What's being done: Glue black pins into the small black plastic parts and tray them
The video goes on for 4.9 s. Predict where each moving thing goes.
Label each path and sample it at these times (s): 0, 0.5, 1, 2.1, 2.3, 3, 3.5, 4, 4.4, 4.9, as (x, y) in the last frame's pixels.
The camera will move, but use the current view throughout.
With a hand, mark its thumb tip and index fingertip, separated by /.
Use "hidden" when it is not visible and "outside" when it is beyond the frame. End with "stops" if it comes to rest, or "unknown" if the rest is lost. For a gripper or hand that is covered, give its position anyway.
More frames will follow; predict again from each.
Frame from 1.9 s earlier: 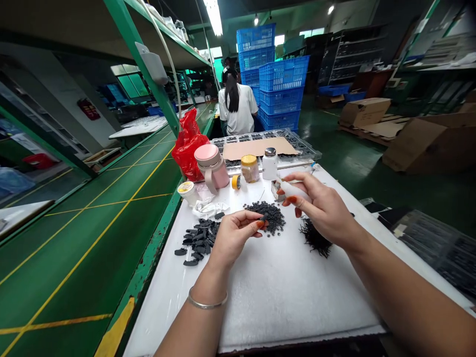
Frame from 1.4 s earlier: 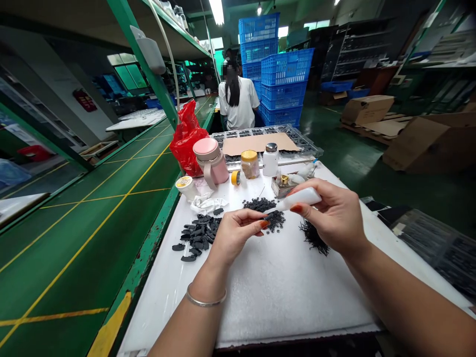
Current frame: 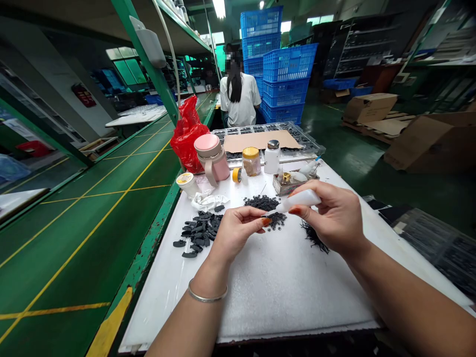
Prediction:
white glue squeeze bottle: (300, 200) (302, 198) (304, 181) (283, 214) (284, 214) (289, 205) (290, 208) (292, 205) (293, 200) (286, 208)
small curved black plastic part: (266, 215) (266, 215) (265, 213) (265, 210) (266, 211) (262, 210) (250, 205) (251, 206) (253, 209) (260, 225)
left hand: (272, 220)/(271, 217) (272, 219)/(270, 217) (266, 215)/(266, 211) (263, 214)/(259, 214) (264, 214)/(259, 214) (261, 209)/(259, 210) (252, 203)/(249, 204) (252, 204)/(249, 205) (256, 209)/(254, 209) (261, 229)/(266, 227)
right hand: (288, 207)/(292, 202) (291, 204)/(294, 200) (295, 191)/(302, 177) (263, 218)/(267, 223) (265, 218)/(266, 222) (267, 208)/(271, 212) (272, 201)/(274, 205) (274, 203)/(278, 204) (272, 205)/(274, 206) (272, 211)/(272, 212)

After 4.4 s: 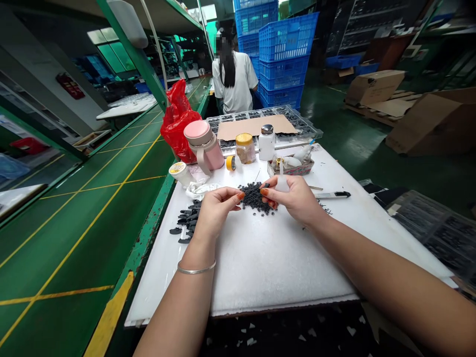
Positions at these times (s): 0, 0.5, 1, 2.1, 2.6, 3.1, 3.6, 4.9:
white glue squeeze bottle: (282, 184) (276, 193) (280, 188) (280, 197) (277, 204) (275, 205) (274, 205) (271, 200)
small curved black plastic part: (243, 195) (252, 211) (249, 201) (251, 201) (253, 200) (251, 201) (251, 202) (255, 201)
left hand: (246, 196)/(244, 196) (253, 215)/(258, 213) (247, 199)/(243, 201) (248, 200)/(244, 196) (251, 199)/(248, 200) (251, 200)/(249, 200) (251, 200)/(249, 201) (255, 200)/(253, 202)
right hand: (260, 190)/(263, 192) (262, 197)/(262, 198) (259, 195)/(260, 197) (260, 203)/(258, 204) (263, 203)/(260, 199) (261, 204)/(258, 202) (261, 203)/(257, 201) (261, 202)/(259, 204)

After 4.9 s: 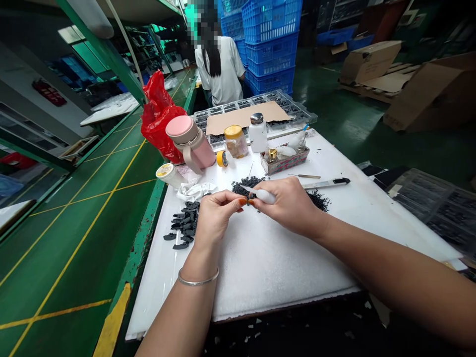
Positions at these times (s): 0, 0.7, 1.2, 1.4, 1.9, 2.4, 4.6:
right hand: (254, 200)/(252, 202) (252, 200)/(254, 204) (249, 204)/(249, 205) (248, 207)/(247, 204) stops

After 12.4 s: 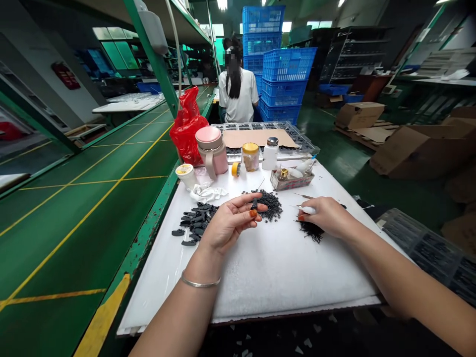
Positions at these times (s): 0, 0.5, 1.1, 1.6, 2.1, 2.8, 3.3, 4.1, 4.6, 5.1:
white glue squeeze bottle: (309, 210) (310, 191) (292, 206) (284, 213) (285, 210) (283, 202) (283, 206) (288, 188) (301, 194) (298, 199)
thin black pin: hidden (290, 193) (264, 204) (267, 209) (266, 206) hidden hidden hidden hidden hidden
left hand: (258, 214)/(261, 196) (257, 209)/(260, 202) (260, 210)/(256, 204) (266, 212)/(261, 205) (265, 208)/(260, 204) (263, 206)/(256, 194) (264, 208)/(258, 195) (261, 208)/(257, 204) (262, 213)/(260, 207) (261, 213)/(262, 208)
right hand: (301, 217)/(303, 220) (290, 195)/(285, 192) (274, 208)/(268, 205) (276, 214)/(271, 208) (273, 212)/(272, 210) (264, 206)/(267, 211) (263, 209)/(269, 217) (286, 189)/(279, 178) (291, 199)/(293, 192) (287, 204)/(289, 198)

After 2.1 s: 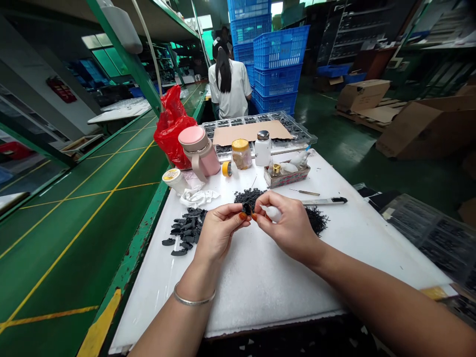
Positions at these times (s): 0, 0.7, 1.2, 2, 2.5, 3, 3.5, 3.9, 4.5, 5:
white glue squeeze bottle: (273, 213) (271, 205) (269, 210) (274, 188) (286, 197) (283, 202) (283, 203) (282, 203) (294, 187) (284, 189)
left hand: (251, 213)/(247, 208) (248, 212)/(241, 198) (249, 214)/(243, 199) (248, 213)/(244, 208) (249, 217)/(248, 211) (249, 218)/(250, 212) (249, 217)/(250, 212) (249, 218)/(250, 213) (249, 218)/(250, 212) (249, 217)/(244, 212)
right hand: (260, 216)/(258, 215) (248, 211)/(255, 215) (246, 216)/(256, 223) (271, 190)/(265, 178) (274, 204)/(277, 194) (270, 209)/(274, 201) (270, 210)/(274, 202) (269, 209)/(273, 202) (289, 188)/(287, 184) (272, 200)/(281, 185)

